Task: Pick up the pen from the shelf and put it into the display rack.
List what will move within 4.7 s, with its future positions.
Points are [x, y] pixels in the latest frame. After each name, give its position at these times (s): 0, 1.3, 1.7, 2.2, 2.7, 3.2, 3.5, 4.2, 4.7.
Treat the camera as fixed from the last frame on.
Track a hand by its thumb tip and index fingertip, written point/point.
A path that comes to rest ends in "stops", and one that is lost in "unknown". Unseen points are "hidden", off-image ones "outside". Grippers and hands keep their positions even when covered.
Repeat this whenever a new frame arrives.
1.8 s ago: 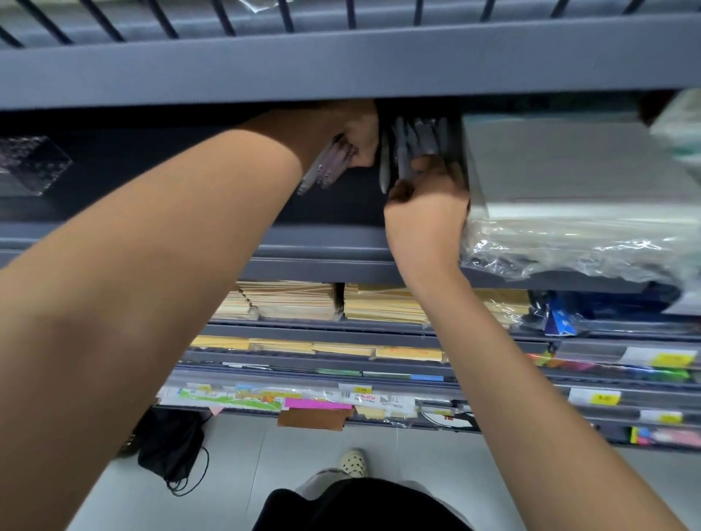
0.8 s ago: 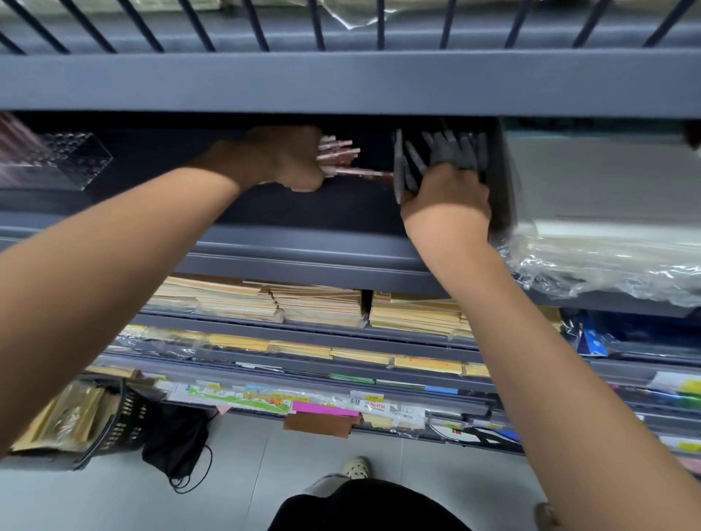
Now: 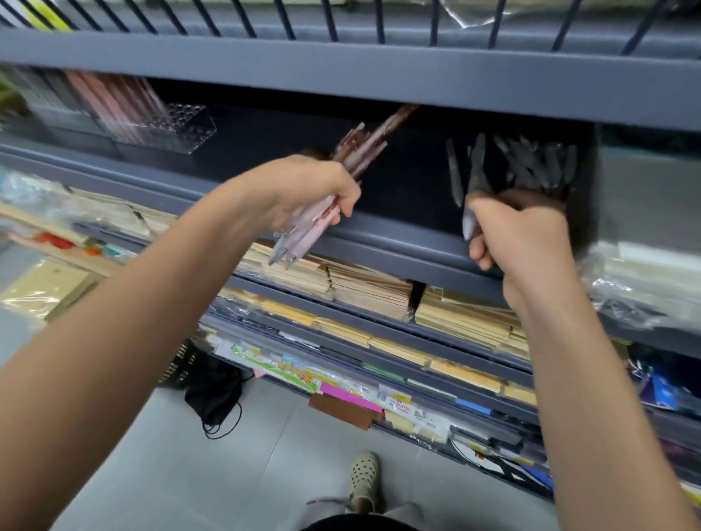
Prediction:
bunch of pink and grey pens: [323, 203] outside outside outside outside outside outside outside [33, 197]
grey pen: [475, 186] [38, 197] [37, 136] [29, 112] [50, 74] [86, 80] [97, 80] hidden hidden
pink pen: hidden outside outside outside outside outside outside outside [74, 107]
left hand: [346, 215]/[345, 212] outside outside outside/[5, 160] outside outside/[2, 184] outside/[4, 186] outside/[21, 194] [30, 199]/[62, 184]
right hand: [469, 207]/[466, 231] [29, 210]/[26, 210] [31, 150]/[28, 149] [30, 124]/[22, 123] [49, 86]/[58, 87] [72, 76]/[97, 72] [85, 76]/[109, 68] outside [77, 111]/[70, 101]

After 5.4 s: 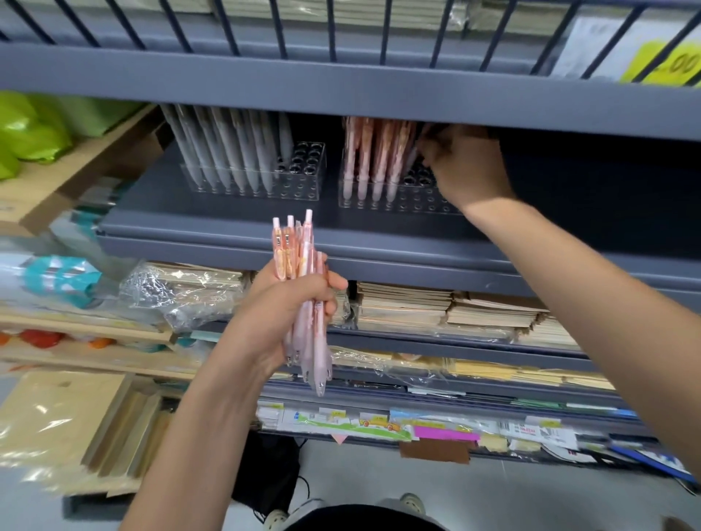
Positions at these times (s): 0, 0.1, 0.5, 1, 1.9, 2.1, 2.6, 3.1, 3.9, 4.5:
bunch of pink and grey pens: [305, 301] [302, 300] [311, 303] [321, 311] [351, 316] [354, 313] [333, 312] [315, 319] [332, 327] [335, 326]
pink pen: hidden hidden hidden hidden [404, 245] [404, 233] [445, 148] [415, 152] hidden hidden
pink pen: hidden hidden hidden hidden hidden hidden hidden hidden [351, 312] [386, 264]
left hand: [333, 299]/[330, 267] [330, 297]/[329, 273] [336, 300]/[342, 282] [351, 294]/[350, 279] [389, 307]/[389, 304] [389, 298]/[389, 296] [366, 285]/[353, 294] [351, 287]/[339, 290] [375, 307]/[360, 317] [374, 302]/[377, 306]
right hand: [424, 137]/[423, 145] [418, 138]/[422, 141] [418, 134]/[418, 134] [393, 185]/[392, 194] [430, 184]/[414, 208] [406, 232]/[397, 231] [463, 146]/[446, 151] [426, 135]/[428, 130] [353, 248]/[359, 256] [405, 211]/[398, 213]

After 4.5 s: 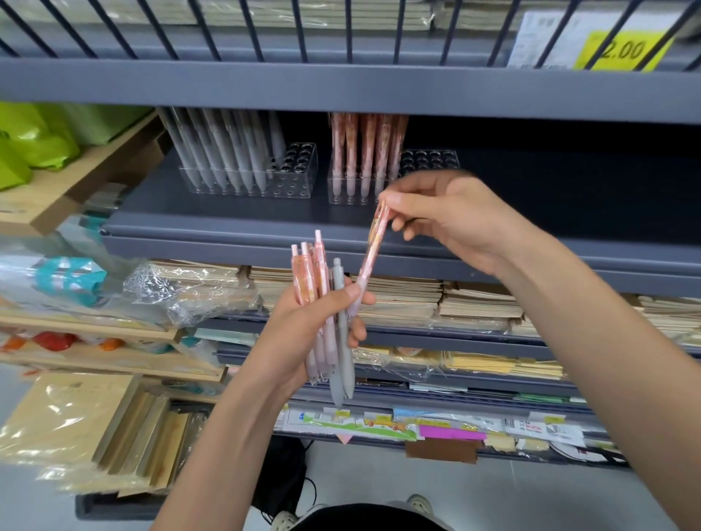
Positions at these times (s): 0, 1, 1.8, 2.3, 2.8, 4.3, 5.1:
bunch of pink and grey pens: [323, 314] [311, 313] [259, 322] [207, 328] [200, 317] [171, 319] [264, 312]
pink pen: [370, 254] [407, 155] hidden hidden hidden hidden hidden
grey pen: [343, 326] [331, 325] [272, 335] [226, 339] [236, 276] [214, 142] hidden
left hand: [358, 290]/[364, 295] [342, 289]/[345, 298] [293, 305]/[299, 314] [241, 306]/[243, 300] [232, 293]/[222, 288] [206, 305]/[199, 302] [304, 280]/[295, 292]
right hand: [387, 203]/[381, 205] [412, 137]/[417, 142] [340, 188]/[336, 198] [227, 273]/[237, 276] [236, 251]/[247, 257] [195, 199]/[197, 206] [318, 223]/[325, 212]

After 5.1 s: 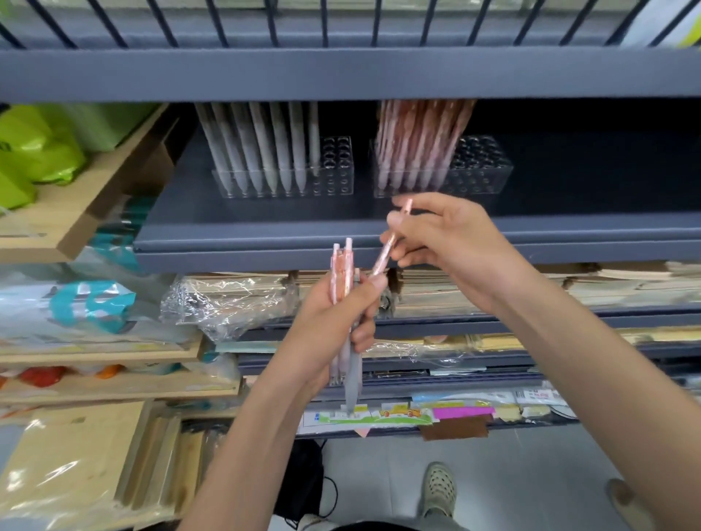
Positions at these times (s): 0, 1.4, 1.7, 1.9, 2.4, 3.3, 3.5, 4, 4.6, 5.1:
bunch of pink and grey pens: [344, 317] [407, 298] [387, 305] [373, 314] [327, 339] [393, 317] [409, 308] [401, 320] [380, 331] [410, 331]
pink pen: hidden hidden hidden hidden [335, 304] [540, 139] [522, 118] [462, 129] hidden hidden
left hand: [385, 279]/[373, 293] [431, 263]/[421, 271] [411, 272]/[404, 278] [399, 286]/[392, 287] [378, 303]/[358, 309] [416, 262]/[410, 280] [431, 264]/[428, 275] [423, 274]/[415, 288] [409, 286]/[396, 307] [450, 296]/[439, 308]

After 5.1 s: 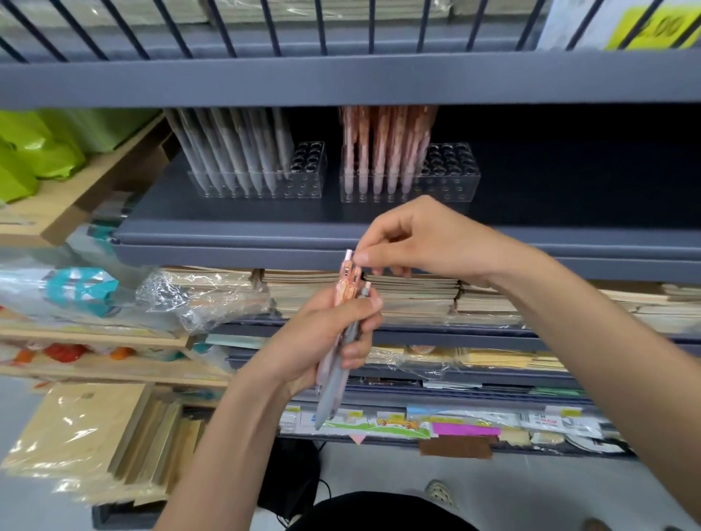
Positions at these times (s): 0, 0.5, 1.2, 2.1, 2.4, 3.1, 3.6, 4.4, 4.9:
bunch of pink and grey pens: [342, 334] [383, 324] [386, 320] [364, 338] [390, 342] [410, 339] [379, 336] [322, 335] [278, 359]
pink pen: [353, 290] [399, 250] [463, 131] [431, 137] hidden hidden hidden hidden hidden
pink pen: hidden hidden [383, 283] [362, 295] [395, 292] [423, 237] [462, 144] [429, 152] hidden
pink pen: hidden hidden hidden hidden hidden hidden [388, 341] [331, 333] [288, 360]
left hand: [385, 303]/[374, 313] [423, 286]/[411, 298] [420, 269]/[414, 275] [396, 282]/[393, 295] [428, 284]/[420, 295] [449, 280]/[442, 293] [418, 280]/[404, 297] [330, 277]/[342, 285] [310, 317]/[294, 255]
right hand: [355, 258]/[355, 265] [412, 200]/[400, 232] [512, 113]/[521, 96] [448, 124]/[440, 127] [401, 246]/[401, 254] [427, 224]/[420, 226] [496, 130]/[492, 119] [432, 127]/[432, 127] [310, 275]/[315, 281]

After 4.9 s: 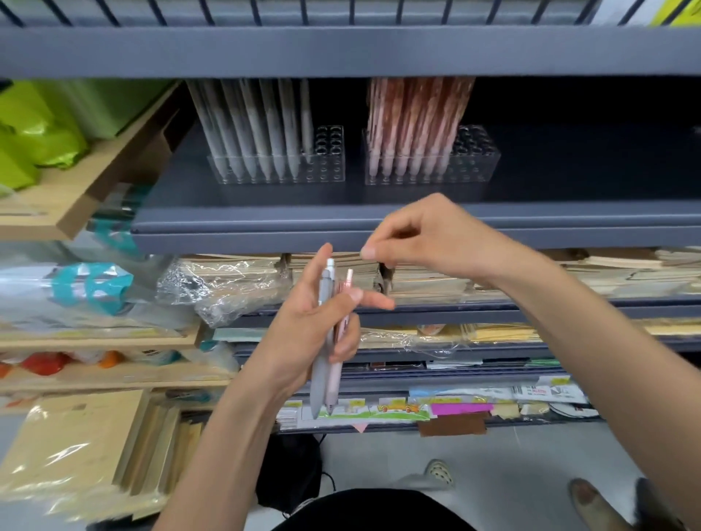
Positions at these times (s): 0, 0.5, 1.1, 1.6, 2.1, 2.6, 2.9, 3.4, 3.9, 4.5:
bunch of pink and grey pens: [330, 337] [304, 362] [398, 313] [430, 289] [423, 294] [392, 293] [359, 313] [271, 352] [252, 340] [257, 320]
pink pen: [341, 337] [345, 280] [447, 210] [500, 101] [457, 119] hidden hidden hidden hidden hidden
white pen: hidden hidden [407, 298] [434, 284] [427, 286] [396, 286] [371, 293] [306, 275] [325, 120] [306, 128]
left hand: [361, 293]/[336, 235] [338, 299]/[361, 295] [427, 254]/[445, 249] [437, 237]/[438, 256] [429, 241]/[440, 249] [396, 256]/[399, 260] [368, 271]/[374, 265] [292, 301]/[301, 299] [259, 286]/[272, 291] [258, 285]/[281, 274]
right hand: [362, 251]/[366, 258] [360, 226]/[350, 233] [449, 191]/[447, 174] [532, 92]/[541, 83] [467, 89]/[464, 82] [491, 96]/[486, 97] [381, 242]/[374, 239] [305, 238]/[307, 241] [350, 86]/[344, 97] [300, 74]/[319, 85]

